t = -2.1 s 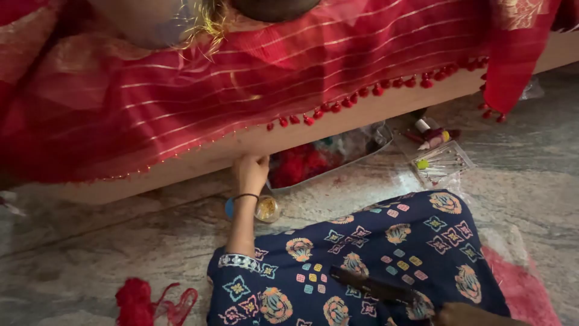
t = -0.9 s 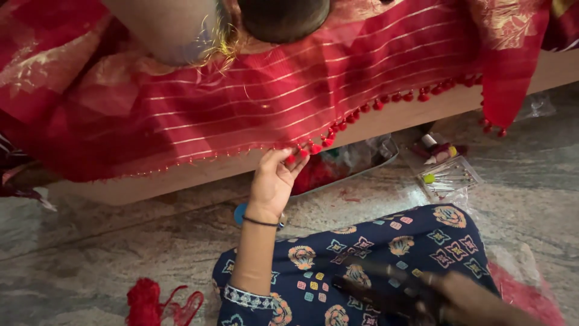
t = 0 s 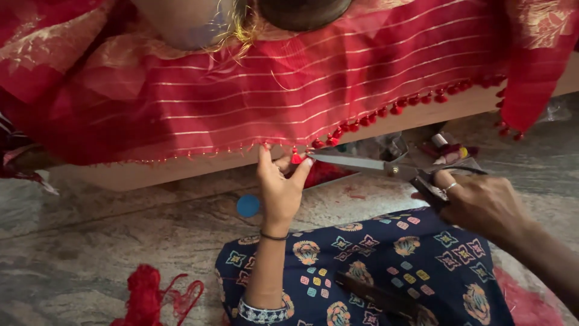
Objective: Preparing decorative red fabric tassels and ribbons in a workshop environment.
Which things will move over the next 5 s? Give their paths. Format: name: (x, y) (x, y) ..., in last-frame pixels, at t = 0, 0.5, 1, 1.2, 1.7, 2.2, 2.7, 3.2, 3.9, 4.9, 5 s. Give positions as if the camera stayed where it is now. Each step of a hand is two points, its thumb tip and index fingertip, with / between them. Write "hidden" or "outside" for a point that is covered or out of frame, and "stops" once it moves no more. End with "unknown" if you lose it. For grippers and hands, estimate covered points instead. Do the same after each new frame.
large black-handled scissors: (396, 169) (407, 176) (418, 195) (399, 182) (422, 184) (393, 257) (387, 284) outside outside stops
long skein of red silk thread: hidden hidden hidden hidden hidden hidden hidden hidden outside (443, 243) (435, 258)
small red tassel: (297, 159) (294, 154) (308, 151) (304, 153) (294, 147) (291, 131) (281, 132) (274, 177) hidden hidden hidden
left hand: (310, 159)/(281, 131) (299, 156)/(302, 142) (311, 152)/(314, 146) (307, 154)/(311, 146) (307, 143)/(301, 147) (306, 126)/(291, 137) (298, 127)/(293, 133) (282, 179)/(285, 180) (289, 191)/(282, 193) (463, 284)/(463, 264) (447, 291)/(444, 270)
right hand: (434, 200)/(443, 183) (440, 208)/(450, 197) (439, 228)/(455, 216) (436, 217)/(444, 198) (443, 226)/(457, 209) (421, 296)/(423, 267) (404, 324)/(414, 303) outside outside (471, 287)/(464, 267) (456, 287)/(450, 267)

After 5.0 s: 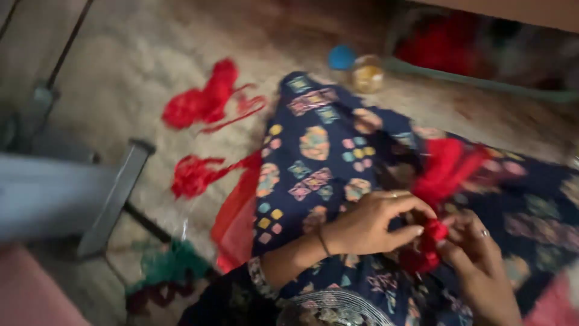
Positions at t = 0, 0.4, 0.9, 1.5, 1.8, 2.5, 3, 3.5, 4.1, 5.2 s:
long skein of red silk thread: (434, 208) (412, 218) (386, 216) (374, 219) (377, 221) (368, 214) (363, 213) (364, 218) (358, 211) (398, 219)
left hand: (426, 235)/(434, 216) (407, 240)/(403, 218) (378, 205)/(386, 204) (366, 201)/(370, 207) (370, 222)/(370, 203) (347, 191)/(354, 172) (357, 196)/(365, 185) (362, 198)/(360, 189) (362, 197)/(358, 194) (396, 210)/(393, 206)
right hand: (446, 246)/(449, 227) (421, 231)/(418, 219) unknown

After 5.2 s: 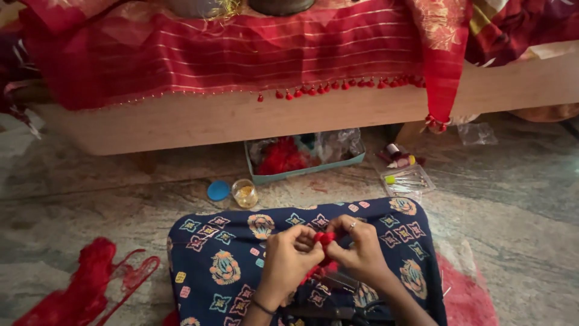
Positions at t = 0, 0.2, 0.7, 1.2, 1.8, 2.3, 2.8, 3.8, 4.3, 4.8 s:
dark brown comb: (338, 283) (338, 283) (338, 283) (338, 283) (338, 283) (338, 283) (338, 283) (338, 283) (363, 283) (443, 249)
long skein of red silk thread: (323, 249) (317, 251) (323, 241) (333, 227) (331, 232) (321, 226) (292, 223) (365, 231) (370, 230) (378, 240)
left hand: (320, 242)/(317, 239) (317, 233)/(314, 232) (321, 230)/(316, 229) (338, 260)/(337, 251) (336, 232)/(328, 230) (314, 231)/(315, 220) (276, 190)/(277, 186) (354, 208)/(352, 207) (347, 208)/(345, 208) (354, 225)/(354, 221)
right hand: (328, 242)/(331, 234) (328, 241)/(325, 229) (329, 226)/(329, 224) (347, 214)/(350, 214) (342, 227)/(351, 231) (351, 220)/(349, 215) (357, 255)/(362, 228) (444, 268)/(445, 259) (373, 294)/(372, 276) (432, 266)/(440, 260)

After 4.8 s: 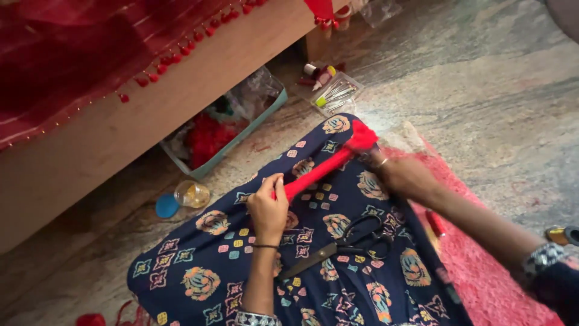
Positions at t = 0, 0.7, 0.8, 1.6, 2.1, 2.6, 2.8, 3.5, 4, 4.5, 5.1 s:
dark brown comb: (360, 155) hidden hidden (343, 143) (344, 139) (349, 110) (352, 134) (337, 139) (323, 151) (329, 149) hidden
long skein of red silk thread: (309, 177) (308, 179) (308, 181) (300, 180) (304, 183) (305, 184) (304, 184) (301, 185) (301, 184) (302, 186) (281, 192)
left hand: (280, 177)/(280, 173) (289, 186)/(286, 175) (286, 190)/(278, 173) (261, 208)/(252, 196) (265, 212)/(263, 202) (269, 214)/(268, 204) (268, 214)/(268, 205) (267, 216)/(268, 208) (270, 218)/(270, 209) (270, 218)/(271, 210) (247, 189)/(248, 178)
right hand: (372, 170)/(378, 160) (370, 153)/(364, 146) (349, 179)/(339, 167) (355, 151)/(359, 139) (368, 139)/(366, 132) (354, 146)/(359, 132) (362, 148)/(359, 136) (360, 155)/(355, 146) (349, 169)/(341, 152) (359, 168)/(353, 157) (287, 210)/(268, 184)

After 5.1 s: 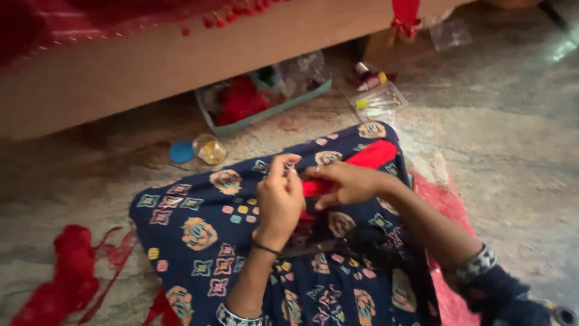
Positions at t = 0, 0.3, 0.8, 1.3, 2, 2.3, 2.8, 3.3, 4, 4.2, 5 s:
dark brown comb: hidden hidden hidden hidden hidden (416, 188) (365, 165) (322, 193) (374, 159) (429, 133) (384, 150)
long skein of red silk thread: (321, 184) (278, 179) (288, 136) (290, 173) (308, 183) (308, 183) (306, 186) (317, 189) (317, 189) (317, 196) (323, 191)
left hand: (291, 169)/(294, 160) (226, 173)/(231, 167) (294, 148)/(308, 160) (219, 137)/(227, 146) (249, 182)/(255, 188) (247, 183)/(254, 189) (246, 187)/(253, 194) (264, 191)/(270, 202) (269, 195)/(277, 205) (277, 198)/(283, 209) (281, 201)/(283, 208)
right hand: (321, 202)/(309, 171) (337, 171)/(333, 169) (297, 136)/(297, 127) (361, 192)/(351, 184) (409, 199)/(415, 199) (413, 200)/(423, 196) (379, 183)/(381, 176) (353, 201)/(346, 188) (383, 185)/(385, 170) (410, 160)/(416, 157) (398, 165)/(402, 161)

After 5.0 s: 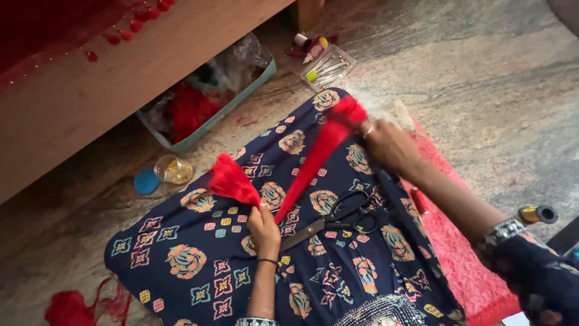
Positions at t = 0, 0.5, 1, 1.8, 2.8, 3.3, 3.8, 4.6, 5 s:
dark brown comb: (347, 121) (382, 91) (353, 122) (388, 91) (350, 115) (351, 113) (371, 86) (339, 130) (335, 127)
left hand: (264, 203)/(269, 208) (264, 207)/(266, 208) (267, 208)/(266, 215) (267, 208)/(266, 211) (264, 209)/(262, 211) (263, 210)/(262, 213) (264, 212)/(263, 215) (271, 217)/(268, 219) (272, 220)/(270, 220)
right hand: (365, 132)/(368, 127) (383, 115)/(382, 112) (372, 133)/(373, 133) (380, 117)/(383, 115) (367, 121)/(372, 120) (367, 122)/(369, 121) (369, 113)/(370, 112) (355, 149)/(355, 139) (354, 149)/(354, 132)

